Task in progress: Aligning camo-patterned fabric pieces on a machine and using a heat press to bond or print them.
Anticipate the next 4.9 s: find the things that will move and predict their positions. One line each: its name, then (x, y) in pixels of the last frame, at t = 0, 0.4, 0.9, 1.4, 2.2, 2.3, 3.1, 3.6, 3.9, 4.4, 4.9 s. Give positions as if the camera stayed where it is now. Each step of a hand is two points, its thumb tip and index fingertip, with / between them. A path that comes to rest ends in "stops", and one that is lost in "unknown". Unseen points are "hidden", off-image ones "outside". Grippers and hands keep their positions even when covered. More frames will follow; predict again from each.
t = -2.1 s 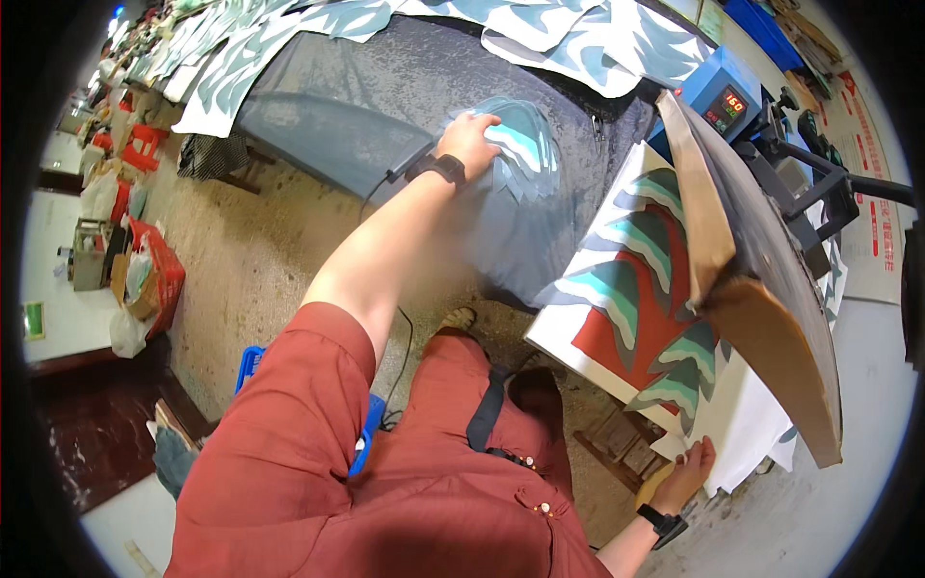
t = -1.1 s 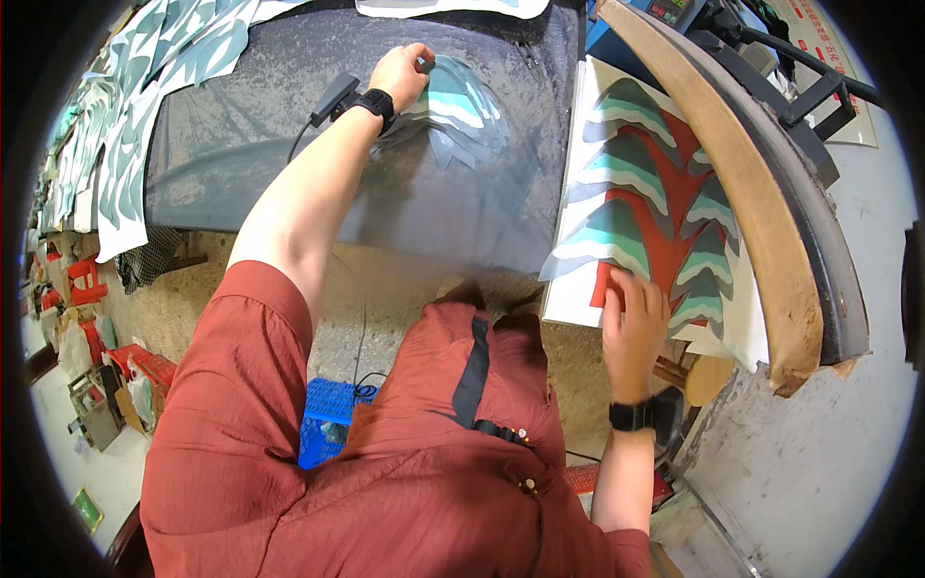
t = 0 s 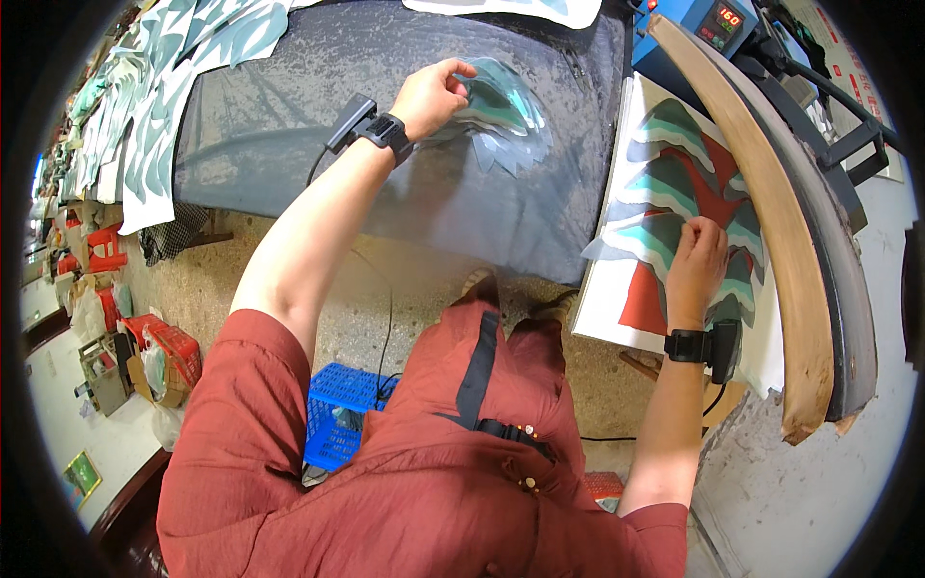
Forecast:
teal and grey camo fabric piece: (484, 104) (487, 103) (494, 142) (567, 308) (636, 340) (638, 338) (639, 298) stops
left hand: (462, 102)/(473, 76) (455, 113)/(468, 95) (438, 108)/(457, 78) (574, 263)/(568, 284) (608, 246)/(605, 226) (609, 249)/(606, 229) (586, 269)/(586, 250) (618, 120)/(602, 93) (642, 125)/(649, 99) (642, 114)/(641, 95) (636, 191)/(661, 183)
right hand: (679, 224)/(686, 221) (507, 135)/(514, 105) (526, 150)/(522, 149) (582, 319)/(577, 314) (649, 362)/(641, 362) (652, 359)/(644, 359) (654, 297)/(666, 295) (697, 298)/(700, 297) (700, 350)/(701, 346) (681, 379)/(681, 375) (674, 376)/(673, 370)

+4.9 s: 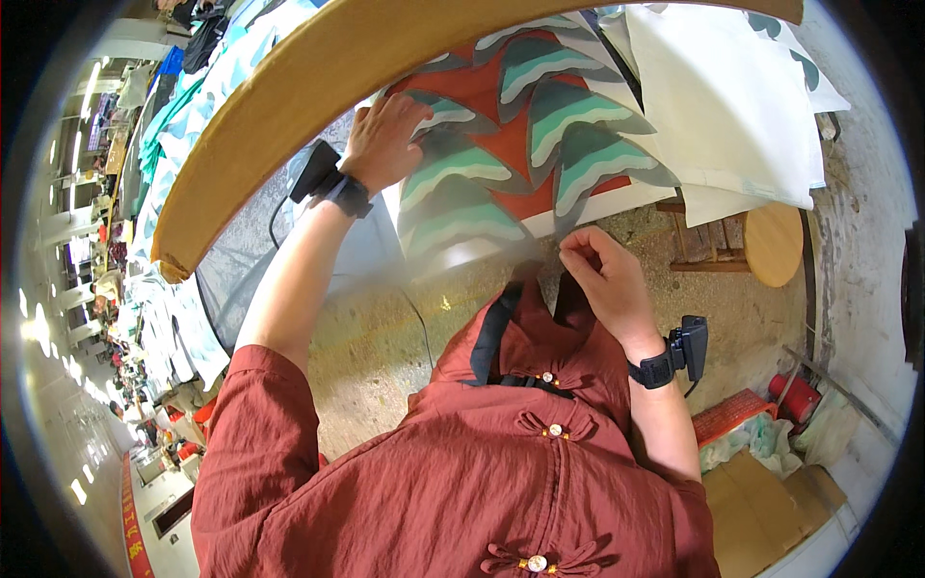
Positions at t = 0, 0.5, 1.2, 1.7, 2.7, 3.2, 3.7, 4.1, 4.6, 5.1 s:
teal and grey camo fabric piece: (458, 215) (458, 215) (458, 215) (458, 215) (454, 212) (479, 215) stops
left hand: (410, 141)/(424, 116) (415, 128)/(420, 111) (413, 130)/(406, 116) (434, 145)/(418, 138) (427, 131)/(422, 128) (424, 144)/(425, 134) (508, 104)/(497, 99) (500, 38)/(494, 29) (511, 44)/(500, 40) (510, 39)/(499, 37)
right hand: (571, 254)/(573, 249) (575, 258)/(578, 254) (544, 224)/(550, 218) (514, 215)/(531, 208) (514, 216)/(524, 209) (625, 184)/(634, 170) (633, 115)/(640, 101) (667, 172)/(672, 162) (670, 206)/(673, 199) (670, 207)/(670, 199)

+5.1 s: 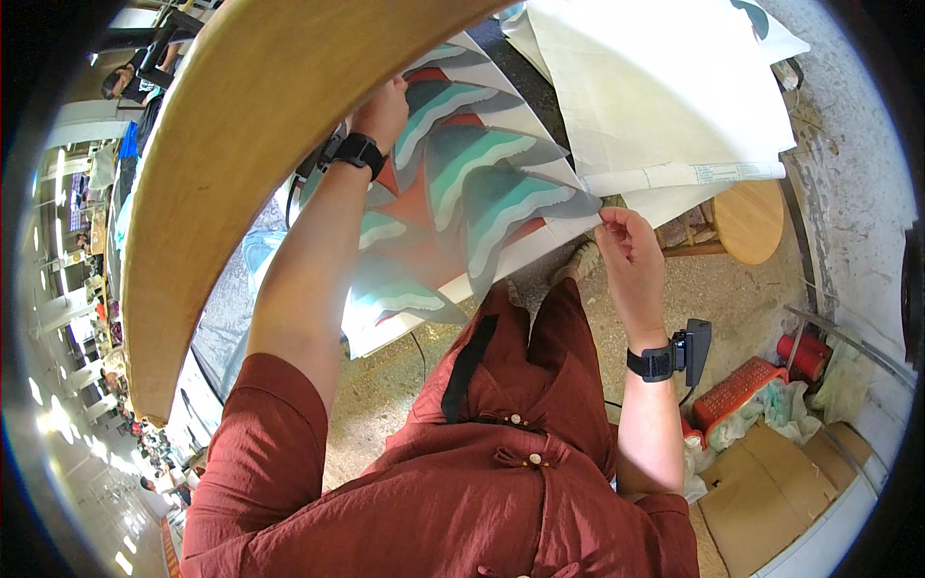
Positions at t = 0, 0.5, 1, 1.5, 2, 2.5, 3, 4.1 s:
translucent cover sheet with faint blue print: (658, 90) (658, 90) (658, 90) (658, 90) (658, 90) (658, 90) (664, 88) (701, 51)
left hand: (407, 80)/(397, 80) (414, 94)/(413, 86) (435, 127)/(426, 120) (450, 177)/(453, 158) (489, 203)/(489, 176) (502, 220)/(514, 197) (533, 203)/(535, 175) (428, 293)/(399, 270)
right hand: (605, 229)/(606, 219) (606, 231)/(608, 220) (605, 236)/(605, 196) (605, 200)/(605, 184) (600, 205)/(598, 189) (636, 214)/(640, 196) (663, 186)/(654, 166) (779, 69)/(776, 52)

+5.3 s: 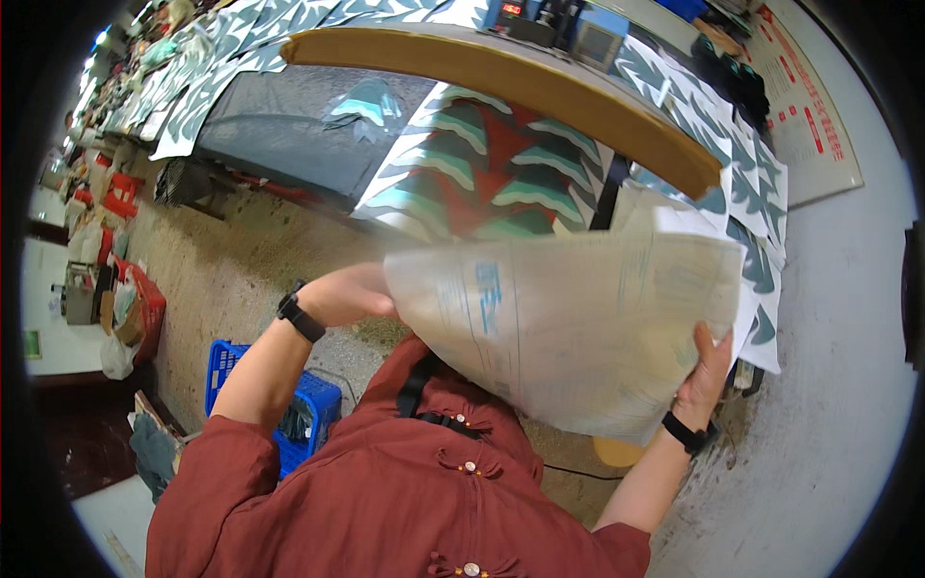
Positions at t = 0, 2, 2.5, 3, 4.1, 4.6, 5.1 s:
translucent cover sheet with faint blue print: (564, 329) (510, 193) (509, 199) (471, 266) (588, 205) stops
heat press upper plate with red-grip lever: (513, 72) hidden hidden (530, 152) (532, 169) (523, 170) (525, 171)
plain white sheet: (679, 221) (679, 221) (679, 221) (679, 221) (679, 221) (702, 299) (682, 298)
right hand: (701, 325)/(719, 305) (571, 277)/(557, 272) (564, 276)/(557, 269) (548, 279)/(546, 273) (587, 378)/(581, 381) (623, 355)/(619, 352) (603, 357)/(600, 350)

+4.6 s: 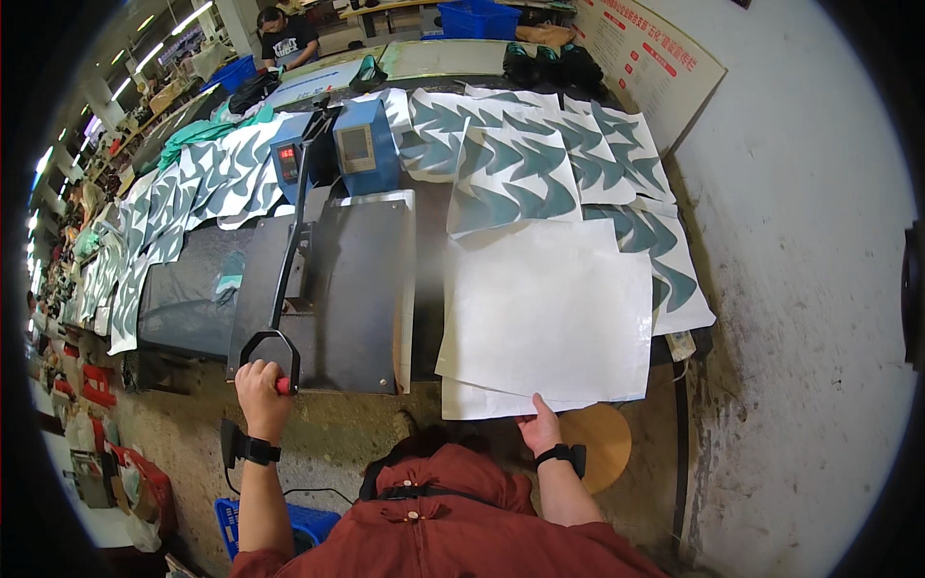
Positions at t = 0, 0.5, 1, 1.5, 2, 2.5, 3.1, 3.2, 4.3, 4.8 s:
heat press upper plate with red-grip lever: (325, 296) (331, 293) (332, 298) (332, 296) (345, 286) stops
plain white sheet: (546, 318) (530, 324) (483, 312) (505, 325) (519, 330) (510, 327) stops
white sheet with teal chevron pieces: (653, 257) (653, 257) (653, 257) (653, 257) (653, 257) (658, 261) (667, 270) stops
left hand: (282, 380)/(276, 381) (279, 380)/(274, 380) (285, 376)/(271, 375) (283, 380)/(276, 374) (271, 386)/(274, 355) (437, 431)/(435, 418) (438, 425)/(436, 418) (438, 425)/(435, 418) (441, 435)/(438, 429) (440, 438)/(435, 432)
right hand: (534, 395)/(532, 393) (513, 406)/(512, 399) (493, 398)/(502, 390) (496, 409)/(500, 407) (617, 389)/(617, 390) (674, 323)/(674, 332) (689, 326)/(687, 322) (692, 326)/(691, 321) (667, 341)/(671, 335) (681, 334)/(681, 334)

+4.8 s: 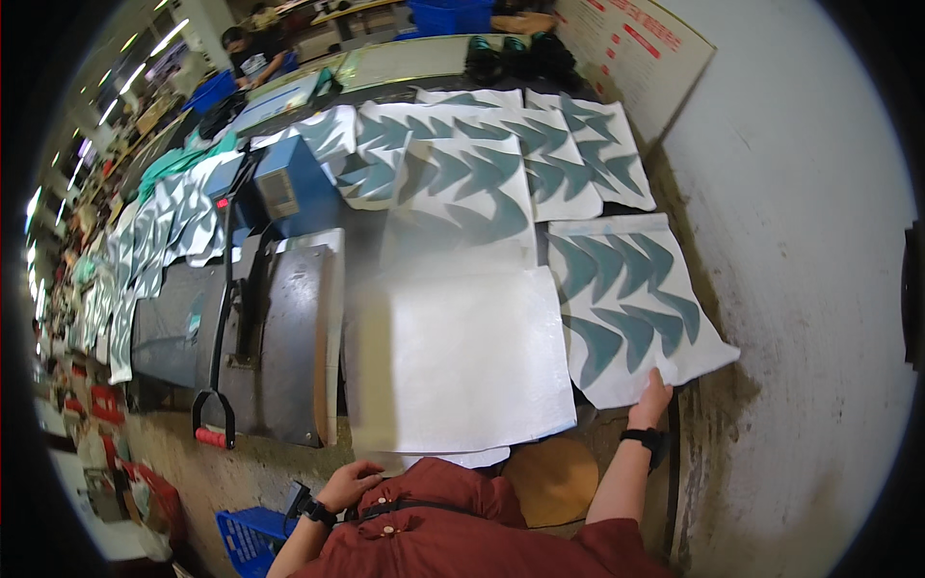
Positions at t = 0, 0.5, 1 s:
right hand: (655, 367)/(656, 365) (648, 373)/(654, 365) (630, 375)/(628, 369)

